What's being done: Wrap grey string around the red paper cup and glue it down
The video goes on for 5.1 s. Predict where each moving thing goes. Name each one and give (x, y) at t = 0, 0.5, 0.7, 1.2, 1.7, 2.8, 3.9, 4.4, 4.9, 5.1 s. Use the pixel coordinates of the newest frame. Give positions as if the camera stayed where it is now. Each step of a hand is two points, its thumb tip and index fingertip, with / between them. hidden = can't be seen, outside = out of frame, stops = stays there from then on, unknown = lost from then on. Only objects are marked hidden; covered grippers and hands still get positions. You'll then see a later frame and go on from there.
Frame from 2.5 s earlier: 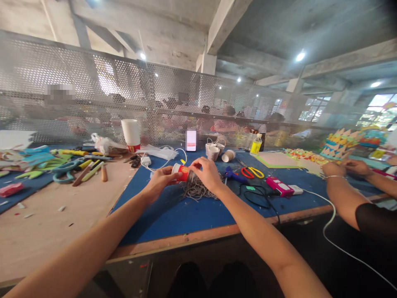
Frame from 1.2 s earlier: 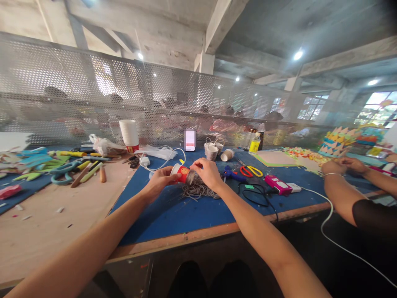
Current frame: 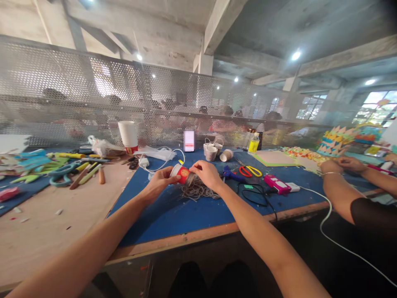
right hand: (190, 169)/(191, 171) (190, 170)/(192, 172) (190, 170)/(192, 173) (190, 171)/(193, 174) (190, 171)/(193, 174) (190, 170)/(193, 173) (190, 170)/(194, 173) (191, 170)/(194, 174) (195, 164)/(194, 170) (195, 160)/(192, 168)

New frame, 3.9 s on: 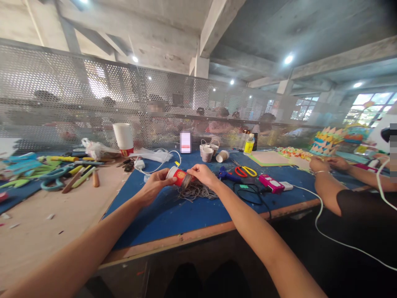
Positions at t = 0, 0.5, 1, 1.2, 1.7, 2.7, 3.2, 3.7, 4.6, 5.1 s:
red paper cup: (178, 177) (178, 177) (178, 172) (176, 169) (171, 171) hidden hidden (185, 170) stops
left hand: (178, 179)/(176, 179) (178, 179)/(176, 179) (178, 175)/(178, 173) stops
right hand: (186, 171)/(190, 174) (187, 171)/(190, 175) (191, 166)/(190, 171) (190, 161)/(188, 169) (183, 171)/(184, 167) (133, 194)/(143, 191) (117, 212)/(132, 208) (115, 212)/(130, 211) (110, 211)/(131, 207) (110, 212)/(131, 204)

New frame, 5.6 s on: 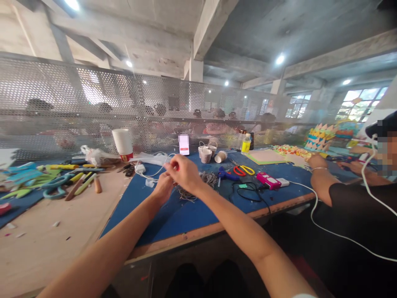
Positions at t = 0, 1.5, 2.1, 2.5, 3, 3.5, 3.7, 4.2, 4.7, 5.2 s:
red paper cup: hidden (183, 172) (183, 172) (182, 172) (182, 173) (184, 172) (183, 172) (183, 172) (178, 170) (172, 168)
blue hot glue gun: (228, 175) (224, 174) (225, 163) (218, 159) (206, 152) (199, 157) (198, 158) (197, 160) (199, 160) (197, 167)
left hand: (184, 169)/(182, 172) (182, 171)/(184, 167) (181, 170)/(183, 166) (180, 170)/(181, 167) (184, 171)/(183, 170) (188, 174)/(188, 171) (187, 173)/(187, 171) (190, 175)/(188, 172) (185, 173)/(182, 169) (180, 170)/(176, 166)
right hand: (167, 165)/(170, 166) (227, 176)/(227, 172) (228, 167)/(229, 165) unknown

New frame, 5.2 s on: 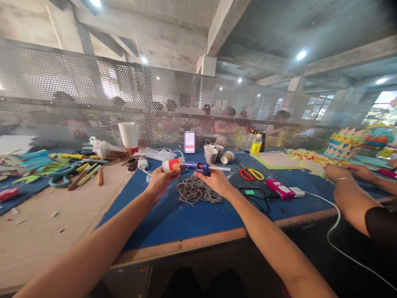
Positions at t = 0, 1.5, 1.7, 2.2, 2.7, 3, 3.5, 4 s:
blue hot glue gun: (200, 168) (199, 168) (199, 168) (199, 168) (200, 167) (200, 167) (201, 166) (206, 162)

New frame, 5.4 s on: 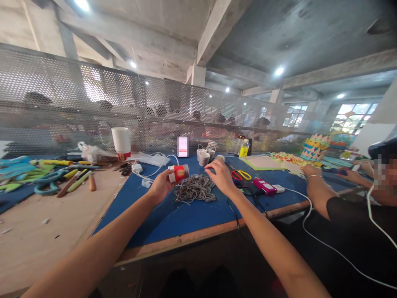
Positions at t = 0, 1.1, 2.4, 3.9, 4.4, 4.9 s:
red paper cup: (179, 173) (180, 176) (183, 177) stops
left hand: (175, 171)/(178, 169) (177, 172)/(181, 172) (179, 174)/(183, 174) (181, 174)/(185, 176) stops
right hand: (208, 170)/(206, 169) (185, 171)/(184, 171) (188, 168)/(189, 171) (190, 170)/(190, 172) stops

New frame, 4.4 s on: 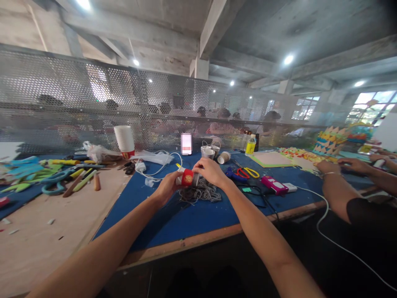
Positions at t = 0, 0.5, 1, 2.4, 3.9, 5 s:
right hand: (194, 169)/(194, 171) (194, 170)/(195, 172) (194, 172)/(194, 172) (196, 165)/(193, 171) (205, 158)/(203, 161) (237, 179)/(240, 174)

